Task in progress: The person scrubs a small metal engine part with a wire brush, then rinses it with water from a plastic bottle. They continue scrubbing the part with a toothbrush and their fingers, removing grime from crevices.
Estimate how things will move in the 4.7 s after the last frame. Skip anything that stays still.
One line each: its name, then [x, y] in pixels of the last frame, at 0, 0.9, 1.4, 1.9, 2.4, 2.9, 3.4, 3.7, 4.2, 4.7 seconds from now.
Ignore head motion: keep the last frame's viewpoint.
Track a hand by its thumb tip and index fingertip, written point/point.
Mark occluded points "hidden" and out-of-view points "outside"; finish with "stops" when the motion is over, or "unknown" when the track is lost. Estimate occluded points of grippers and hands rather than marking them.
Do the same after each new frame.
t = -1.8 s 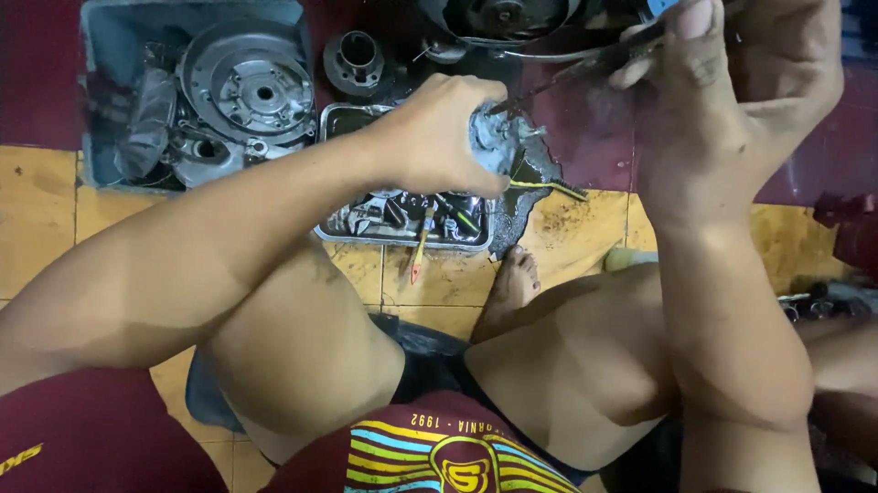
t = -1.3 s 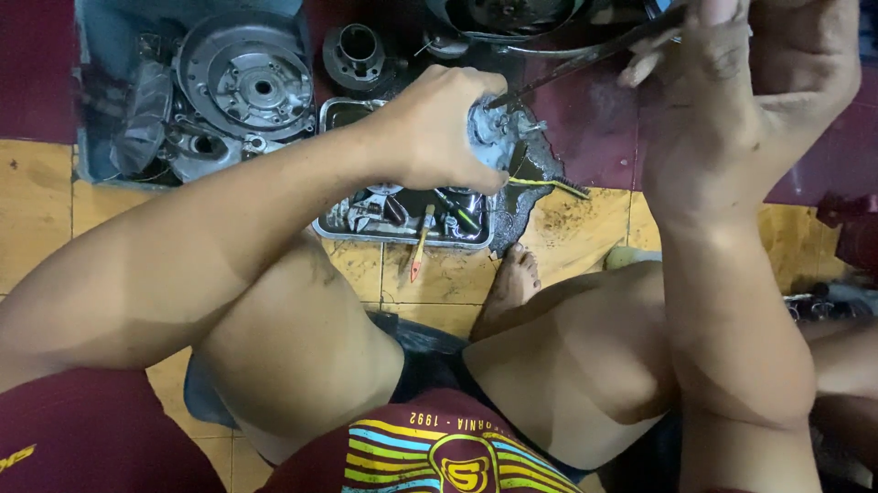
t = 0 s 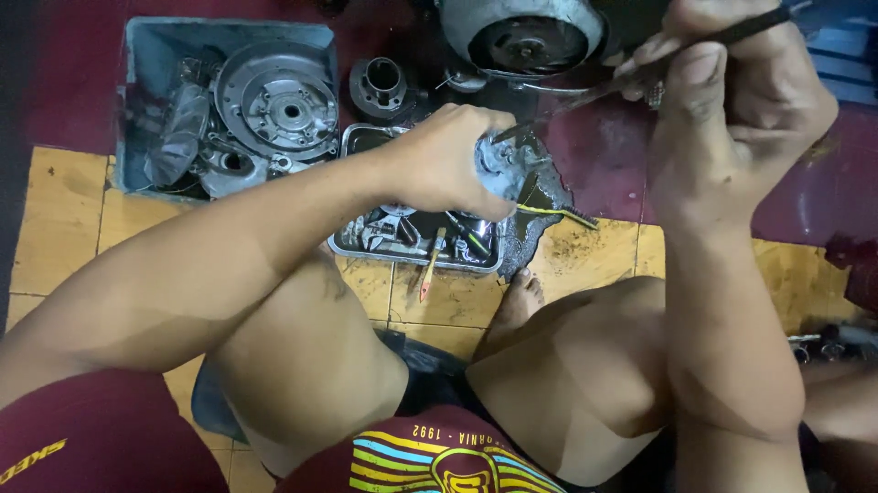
long dark T-handle wrench: [645, 73] [659, 77] [661, 80] [659, 78] [652, 64] [658, 67] [649, 76] [649, 73] [653, 66] [663, 83]
right hand: [699, 48]/[679, 26] [726, 45]/[708, 58] [718, 46]/[751, 76] [742, 46]/[721, 42] [711, 28]/[732, 61] [730, 25]/[728, 52] [706, 35]/[739, 37] [703, 17]/[741, 60] [727, 18]/[744, 66] [741, 66]/[726, 45]

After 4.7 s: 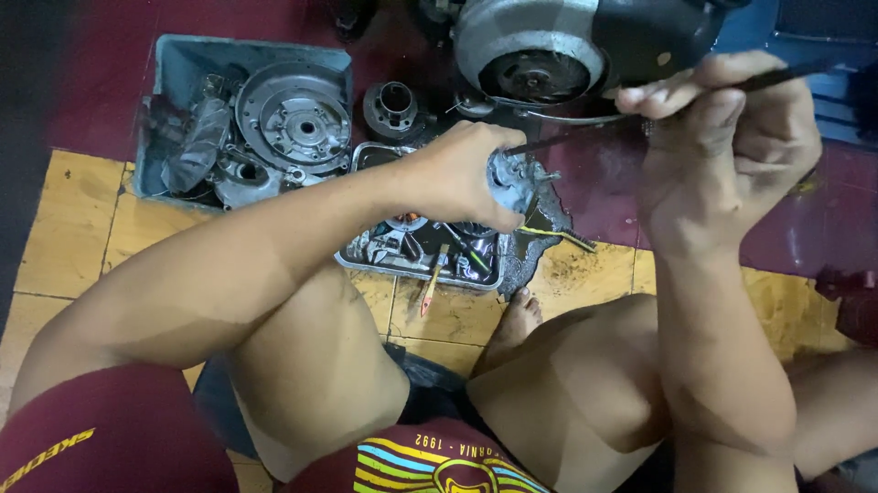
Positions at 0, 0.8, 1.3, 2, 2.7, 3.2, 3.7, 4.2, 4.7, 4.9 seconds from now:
small grey metal engine part: [510, 179] [525, 216] [522, 180] [527, 181] [526, 179] [524, 176] [525, 182] [532, 197] [533, 220] [537, 217]
long dark T-handle wrench: [658, 108] [655, 114] [620, 150] [635, 158] [627, 143] [622, 140] [621, 151] [676, 123] [634, 174] [684, 108]
left hand: [520, 225]/[519, 133] [526, 259]/[528, 182] [537, 227]/[526, 139] [540, 226]/[536, 157] [541, 224]/[536, 139] [538, 220]/[531, 147] [537, 227]/[535, 148] [538, 244]/[543, 152] [527, 263]/[528, 228] [537, 260]/[535, 222]
right hand: [725, 94]/[712, 78] [761, 52]/[730, 68] [816, 73]/[734, 164] [853, 85]/[767, 159] [837, 78]/[742, 145] [842, 87]/[730, 137] [845, 73]/[742, 162] [840, 80]/[811, 57] [875, 75]/[779, 163] [854, 65]/[811, 44]

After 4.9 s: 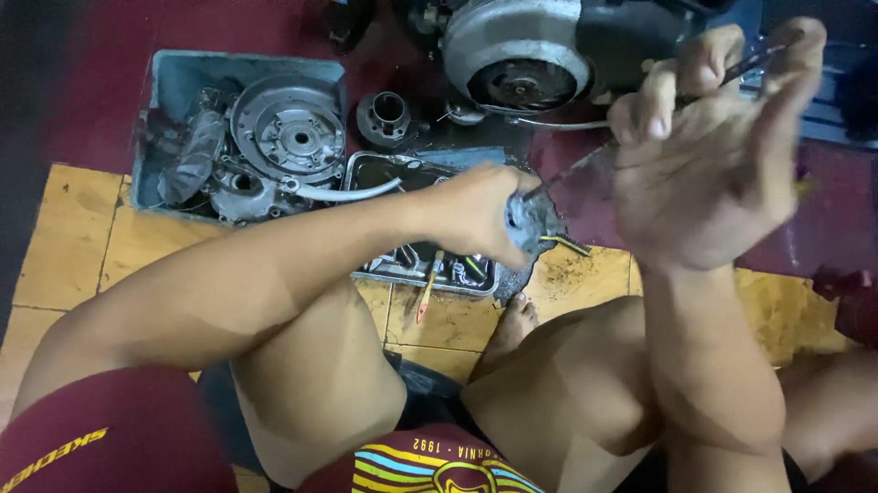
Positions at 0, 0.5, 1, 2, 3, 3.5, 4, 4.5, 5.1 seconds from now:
small grey metal engine part: [524, 223] [516, 198] [512, 219] [492, 172] [472, 233] [476, 222] [470, 196] [479, 199] [478, 203]
long dark T-handle wrench: [652, 116] [599, 152] [589, 170] hidden [514, 213] [515, 202] [517, 191] [518, 180] [633, 149]
left hand: [525, 265]/[522, 228] [524, 256]/[521, 160] [512, 262]/[511, 227] [505, 217]/[497, 182] [477, 282]/[476, 235] [472, 260]/[481, 206] [473, 237]/[471, 178] [484, 242]/[487, 179] [479, 249]/[489, 181]
right hand: [807, 74]/[766, 54] [806, 98]/[711, 144] [776, 71]/[716, 149] [488, 187]/[515, 161] [474, 239]/[470, 196] [464, 253]/[486, 207] [465, 223]/[475, 174] [524, 190]/[508, 152] [701, 125]/[648, 132]

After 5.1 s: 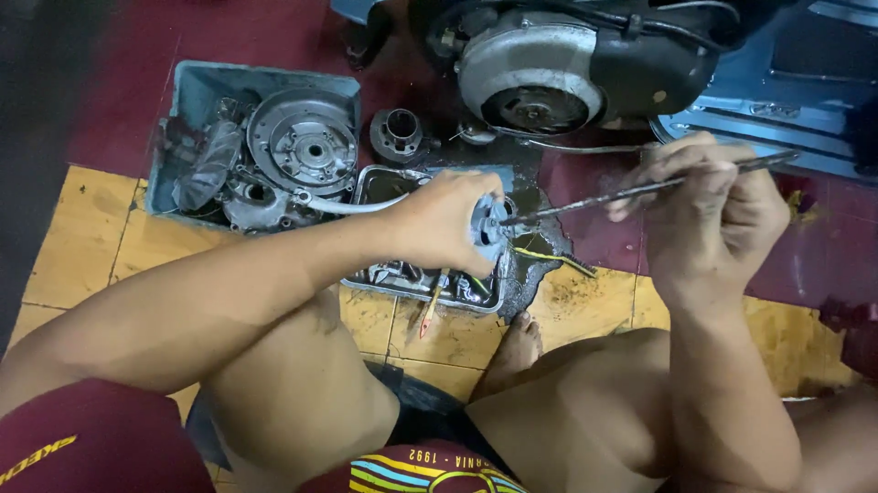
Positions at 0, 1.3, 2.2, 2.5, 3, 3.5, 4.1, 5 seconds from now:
small grey metal engine part: [490, 227] [493, 224] [492, 225] [493, 224] [493, 226] [497, 222] [511, 232] [521, 263]
long dark T-handle wrench: [648, 189] [637, 198] [638, 200] [639, 200] [630, 197] [593, 207] [615, 189] [600, 255]
left hand: [488, 273]/[501, 206] [492, 271]/[503, 205] [492, 272]/[503, 205] [491, 271]/[500, 214] [493, 273]/[502, 199] [501, 276]/[504, 200] [512, 284]/[514, 219] [500, 302]/[523, 262]
right hand: [716, 172]/[662, 173] [702, 186]/[656, 181] [708, 192]/[663, 183] [705, 190]/[660, 183] [715, 173]/[700, 146] [782, 148]/[706, 221] [774, 145]/[742, 131] [717, 215]/[717, 237]

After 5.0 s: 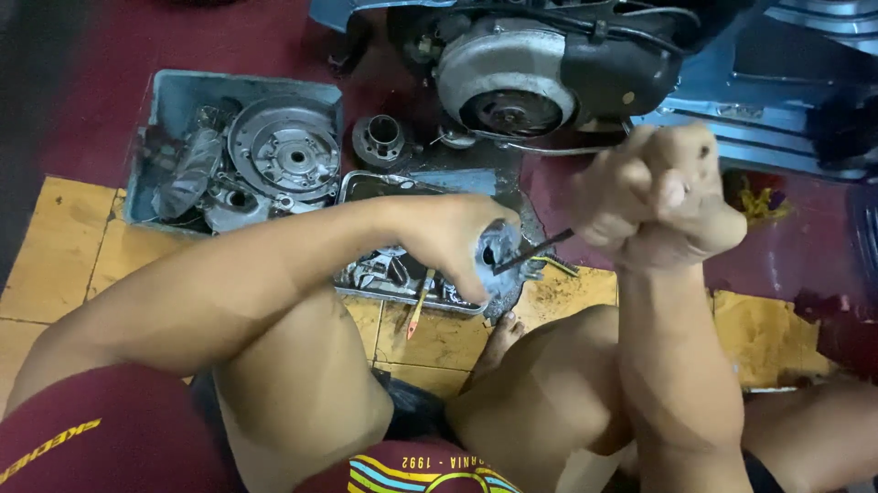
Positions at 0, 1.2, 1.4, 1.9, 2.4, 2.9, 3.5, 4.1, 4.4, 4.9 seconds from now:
small grey metal engine part: [498, 256] [492, 236] [491, 237] [486, 213] [491, 258] [486, 256] [490, 230] [500, 231] [494, 215] [503, 239]
long dark T-handle wrench: [562, 237] [601, 202] [597, 200] [581, 191] [591, 213] [598, 193] [590, 203] [618, 186] [595, 170] [597, 202]
left hand: [478, 295]/[500, 256] [488, 282]/[500, 220] [488, 282]/[498, 230] [489, 261]/[484, 209] [475, 301]/[485, 263] [472, 297]/[488, 255] [489, 278]/[495, 217] [496, 279]/[502, 236] [498, 264]/[489, 206] [497, 288]/[503, 250]
right hand: [666, 193]/[666, 213] [759, 147]/[723, 189] [764, 145]/[719, 186] [777, 120]/[703, 190] [775, 123]/[717, 187] [727, 135]/[705, 132] [787, 130]/[716, 196] [777, 149]/[744, 123] [763, 120]/[712, 124] [802, 121]/[729, 199]

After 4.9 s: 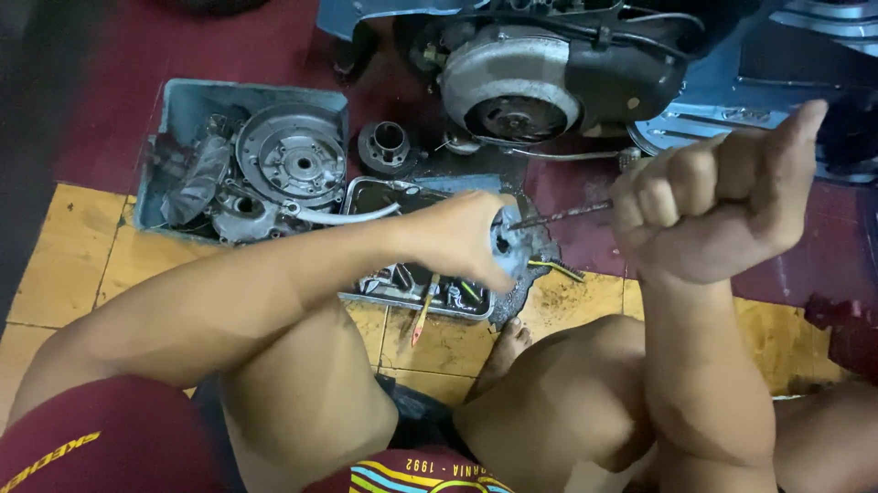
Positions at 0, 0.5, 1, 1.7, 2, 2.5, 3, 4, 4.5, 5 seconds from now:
small grey metal engine part: [509, 242] [502, 263] [497, 219] [490, 310] [498, 262] [490, 228] [488, 216] stops
long dark T-handle wrench: [604, 205] [590, 210] [583, 185] [568, 260] [595, 219] [609, 185] [596, 175] [609, 172] [603, 172] [598, 175]
left hand: [503, 291]/[510, 254] [490, 311]/[511, 236] [505, 267]/[494, 189] [464, 351]/[486, 312] [482, 304]/[493, 271] [491, 274]/[496, 197] [490, 261]/[488, 187] [487, 260]/[483, 204] [490, 261]/[487, 186] [491, 261]/[485, 189]
right hand: [812, 124]/[738, 202] [769, 133]/[713, 155] [765, 102]/[695, 181] [728, 188]/[704, 233] [782, 135]/[723, 207] [780, 139]/[726, 162] [750, 131]/[709, 121] [765, 129]/[725, 108] [755, 129]/[715, 109] [752, 129]/[710, 112]

